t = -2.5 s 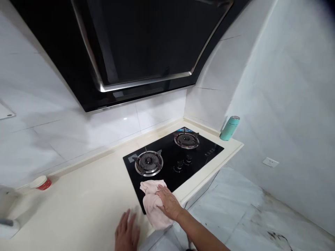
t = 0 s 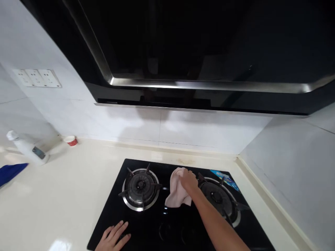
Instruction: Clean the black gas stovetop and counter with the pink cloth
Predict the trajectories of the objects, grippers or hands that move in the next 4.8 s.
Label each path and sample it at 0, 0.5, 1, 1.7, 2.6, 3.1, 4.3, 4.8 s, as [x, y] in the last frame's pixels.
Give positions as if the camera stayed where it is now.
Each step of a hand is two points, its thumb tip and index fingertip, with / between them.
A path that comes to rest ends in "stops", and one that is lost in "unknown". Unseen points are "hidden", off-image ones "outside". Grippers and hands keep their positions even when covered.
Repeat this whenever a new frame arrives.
pink cloth: [178, 188] [166, 184] [152, 168] [136, 169] [174, 195] [162, 178] [156, 234] [181, 186]
right hand: [181, 175]/[184, 172] [162, 176]/[167, 167] [148, 166]/[144, 159] [135, 171]/[128, 164] [173, 192]/[166, 183] [157, 173]/[152, 166] [154, 244]/[149, 234] [179, 181]/[183, 173]

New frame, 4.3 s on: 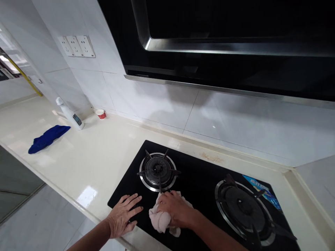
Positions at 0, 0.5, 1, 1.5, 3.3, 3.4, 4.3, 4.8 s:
pink cloth: [166, 213] [200, 178] [193, 200] [174, 192] hidden hidden [160, 215] outside
left hand: [132, 220]/[143, 209] [133, 219]/[143, 209] [134, 218]/[144, 208] [136, 219]/[142, 202] [127, 210]/[131, 205] stops
right hand: [164, 221]/[160, 211] [199, 173]/[205, 167] [194, 203]/[196, 189] [172, 192]/[179, 185] unknown

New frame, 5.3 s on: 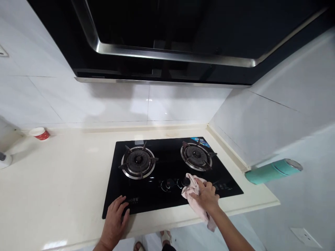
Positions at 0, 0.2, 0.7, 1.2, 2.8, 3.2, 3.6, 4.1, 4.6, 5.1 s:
pink cloth: [196, 198] [199, 196] [184, 171] [184, 173] [163, 218] [169, 191] [174, 170] [160, 175] [170, 238] outside
left hand: [128, 209]/[130, 204] [128, 209]/[130, 204] [128, 210]/[130, 205] [127, 210]/[130, 206] [128, 211]/[130, 206] [128, 211]/[130, 206] [128, 212]/[131, 206] [127, 211]/[130, 206] [129, 212]/[131, 206] [146, 214]/[148, 205]
right hand: [195, 192]/[196, 179] [195, 184]/[194, 176] [180, 173]/[174, 169] [184, 192]/[177, 192] [163, 205]/[162, 207] unknown

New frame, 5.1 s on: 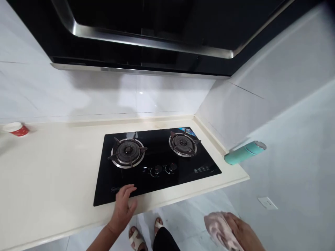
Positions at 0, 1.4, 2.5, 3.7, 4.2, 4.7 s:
pink cloth: [222, 231] [171, 184] [110, 192] [111, 149] [129, 140] [132, 142]
black metal burner grate: [128, 151] [128, 151] [128, 154] hidden hidden [159, 148]
left hand: [135, 198]/[137, 190] [166, 200]/[169, 190] [122, 191]/[113, 177] [115, 146]/[115, 137] [139, 144]/[142, 137] [139, 148]/[142, 137]
right hand: [220, 209]/[221, 213] [171, 195]/[174, 178] [129, 166]/[132, 166] unknown

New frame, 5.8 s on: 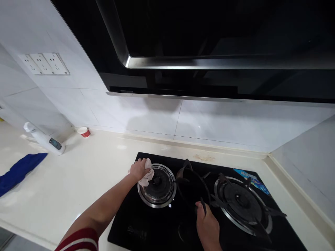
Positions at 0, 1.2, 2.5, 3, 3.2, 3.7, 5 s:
pink cloth: [144, 172] [151, 216] [153, 226] [173, 225] [176, 211] [174, 200] [161, 210]
black metal burner grate: [194, 187] [195, 170] stops
left hand: [149, 169]/[146, 162] [166, 233]/[167, 208] [125, 211]/[131, 209] outside [142, 235]/[148, 224] [117, 223]/[120, 212] [116, 222]/[120, 213]
right hand: [201, 204]/[196, 204] [191, 190]/[198, 187] [187, 219]/[184, 216] [207, 202]/[208, 198] [185, 177]/[191, 171] [159, 171]/[157, 167] [129, 192]/[135, 177]

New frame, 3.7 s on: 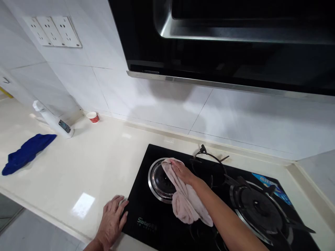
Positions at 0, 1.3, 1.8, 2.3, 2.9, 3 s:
pink cloth: [185, 197] [171, 205] [179, 219] [184, 208] [173, 213] [162, 210]
right hand: [171, 165]/[168, 160] [137, 183]/[144, 168] [168, 204]/[164, 201] [185, 184]/[184, 184] [162, 212]/[163, 203] [153, 209]/[156, 200]

